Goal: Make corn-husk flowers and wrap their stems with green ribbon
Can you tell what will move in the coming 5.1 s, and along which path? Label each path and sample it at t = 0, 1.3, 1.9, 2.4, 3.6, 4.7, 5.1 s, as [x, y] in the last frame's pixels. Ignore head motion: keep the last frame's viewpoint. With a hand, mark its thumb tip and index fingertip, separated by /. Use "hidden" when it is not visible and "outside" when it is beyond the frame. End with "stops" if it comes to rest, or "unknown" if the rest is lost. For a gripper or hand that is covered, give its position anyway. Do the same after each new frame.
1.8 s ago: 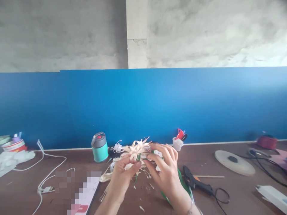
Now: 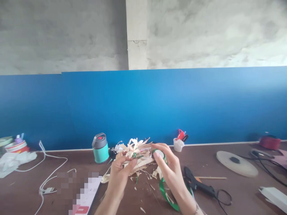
bunch of corn-husk flowers with green stems: [135, 149] [136, 158] [140, 162] [141, 169] [121, 145] [136, 155] [137, 155]
left hand: [137, 157]/[135, 160] [142, 164]/[144, 166] [144, 168]/[145, 171] [144, 172]/[144, 181] [126, 150]/[126, 153] [142, 160]/[137, 167] [143, 162]/[138, 170]
right hand: [155, 154]/[151, 147] [148, 165]/[139, 162] [145, 164]/[146, 165] [147, 161]/[152, 168] [138, 175]/[139, 180] [143, 159]/[146, 163] [143, 158]/[140, 161]

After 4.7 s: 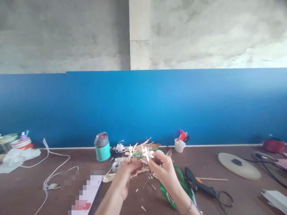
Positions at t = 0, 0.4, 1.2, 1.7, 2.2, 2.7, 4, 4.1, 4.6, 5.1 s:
bunch of corn-husk flowers with green stems: [138, 154] [139, 155] [138, 161] [135, 162] [138, 165] hidden [136, 167] [136, 168] [138, 157] [135, 152]
left hand: [143, 160]/[139, 167] [144, 162]/[139, 169] [145, 162]/[145, 163] [133, 165]/[137, 164] [139, 166]/[140, 178] unknown
right hand: [145, 158]/[148, 163] [145, 158]/[142, 160] [147, 167]/[142, 168] [142, 172]/[141, 175] [148, 176]/[147, 184] [148, 159]/[146, 170] [149, 165]/[152, 177] [148, 168]/[154, 181] [154, 160]/[154, 159] [156, 154]/[155, 153]

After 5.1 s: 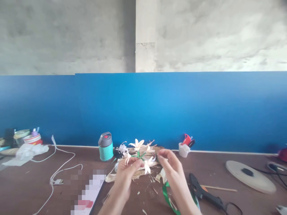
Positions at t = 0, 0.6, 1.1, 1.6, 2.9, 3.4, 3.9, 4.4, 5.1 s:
bunch of corn-husk flowers with green stems: [138, 154] [144, 159] [143, 159] [146, 160] [145, 164] [146, 166] [143, 161] [142, 160] [131, 149]
single corn-husk flower: hidden hidden hidden hidden [157, 174] [162, 175] [156, 167] [159, 164] [149, 176]
left hand: [142, 160]/[141, 164] [149, 162]/[150, 163] [148, 164]/[149, 160] [149, 166]/[147, 168] [153, 172]/[152, 174] [154, 171]/[154, 171] [151, 166]/[151, 168] [152, 167]/[152, 163] [138, 156]/[136, 159]
right hand: [158, 157]/[158, 156] [146, 165]/[147, 161] [149, 160]/[148, 160] [151, 161]/[153, 164] [150, 169]/[153, 172] [151, 166]/[154, 169] [150, 167]/[150, 166] [145, 164]/[148, 165] [153, 185]/[150, 185]

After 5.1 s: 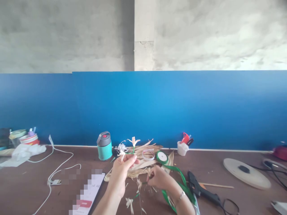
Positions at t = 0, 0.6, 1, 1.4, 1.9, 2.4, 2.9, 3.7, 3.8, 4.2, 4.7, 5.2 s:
bunch of corn-husk flowers with green stems: [130, 149] [141, 158] [144, 156] [145, 161] [144, 163] [144, 162] [145, 158] [146, 157] [146, 157] [141, 150] [142, 151] [145, 155]
single corn-husk flower: [148, 174] [147, 201] stops
left hand: [137, 155]/[135, 159] [149, 166]/[148, 174] [151, 164]/[149, 169] [149, 169]/[148, 172] [149, 168]/[148, 171] [149, 171]/[150, 178] [151, 168]/[146, 176] [151, 167]/[149, 174] [149, 167]/[146, 173] [143, 159]/[141, 166] [144, 159]/[142, 166] [149, 165]/[148, 170]
right hand: [152, 184]/[149, 184] [147, 165]/[143, 162] [147, 161]/[144, 162] [145, 164]/[143, 172] [145, 165]/[144, 172] [145, 166]/[145, 169] [146, 164]/[149, 169] [145, 164]/[151, 173] [145, 164]/[149, 171] [153, 158]/[157, 165] [165, 159]/[169, 161] [144, 160]/[147, 167]

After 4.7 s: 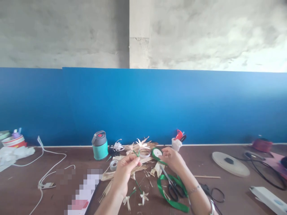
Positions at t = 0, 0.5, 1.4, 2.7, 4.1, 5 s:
bunch of corn-husk flowers with green stems: [139, 149] [141, 153] [143, 156] [146, 157] [142, 151] [145, 152]
black hot glue gun: [204, 189] [204, 189] [204, 189] [204, 189] [188, 184] [192, 163]
left hand: [141, 157]/[139, 163] [146, 162]/[144, 167] [146, 164]/[145, 166] [149, 170]/[148, 170] [143, 163]/[142, 169] [146, 164]/[146, 172]
right hand: [161, 155]/[164, 157] [141, 158]/[144, 164] [144, 157]/[145, 164] [145, 165]/[146, 168] [177, 161]/[181, 172] [177, 160]/[179, 163]

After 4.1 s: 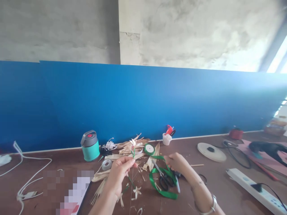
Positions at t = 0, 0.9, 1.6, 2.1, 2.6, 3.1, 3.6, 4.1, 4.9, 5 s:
bunch of corn-husk flowers with green stems: [134, 148] [137, 149] [136, 148] [136, 148] [141, 152] [143, 154] [145, 152] stops
black hot glue gun: [177, 174] [180, 155] [152, 168] [156, 168] [155, 153] [155, 156] [156, 156] [155, 154] [157, 155] [158, 155]
left hand: [136, 159]/[134, 165] [138, 160]/[139, 167] [137, 159]/[137, 164] [136, 158]/[136, 164] [142, 164]/[141, 171] [146, 168]/[146, 172] [144, 167]/[148, 170] [147, 168]/[147, 172] [145, 165]/[144, 176] [146, 166]/[145, 178]
right hand: [168, 155]/[171, 164] [167, 154]/[169, 156] [145, 169]/[140, 168] [146, 169]/[149, 172] [141, 160]/[146, 158] [143, 162]/[145, 160] [146, 161]/[150, 164] [143, 160]/[147, 158] [144, 162]/[148, 162] [144, 162]/[149, 161]

